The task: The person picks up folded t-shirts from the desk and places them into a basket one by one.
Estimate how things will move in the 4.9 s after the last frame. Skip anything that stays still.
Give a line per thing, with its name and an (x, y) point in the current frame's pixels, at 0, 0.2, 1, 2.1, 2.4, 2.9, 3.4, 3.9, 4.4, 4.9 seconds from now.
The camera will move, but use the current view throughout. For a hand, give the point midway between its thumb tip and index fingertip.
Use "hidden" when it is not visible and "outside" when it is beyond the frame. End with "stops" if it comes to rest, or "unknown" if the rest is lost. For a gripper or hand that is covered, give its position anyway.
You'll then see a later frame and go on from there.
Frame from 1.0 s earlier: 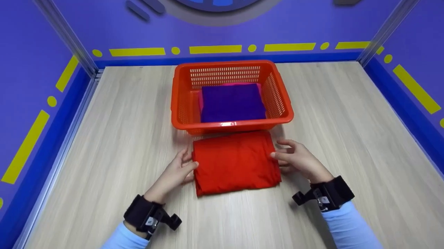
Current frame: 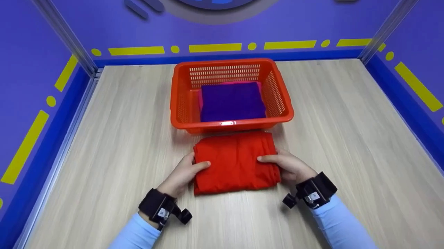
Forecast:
folded red t-shirt: (236, 163) (236, 163) (239, 165) (243, 121) (237, 98) (233, 92) (233, 100) (229, 103) stops
left hand: (212, 160) (213, 160) (215, 162) (208, 117) (201, 94) (197, 86) (203, 97) (204, 103) (201, 107) (202, 108)
right hand: (259, 159) (259, 158) (262, 159) (278, 118) (272, 95) (267, 86) (265, 92) (257, 103) (260, 106) (258, 103)

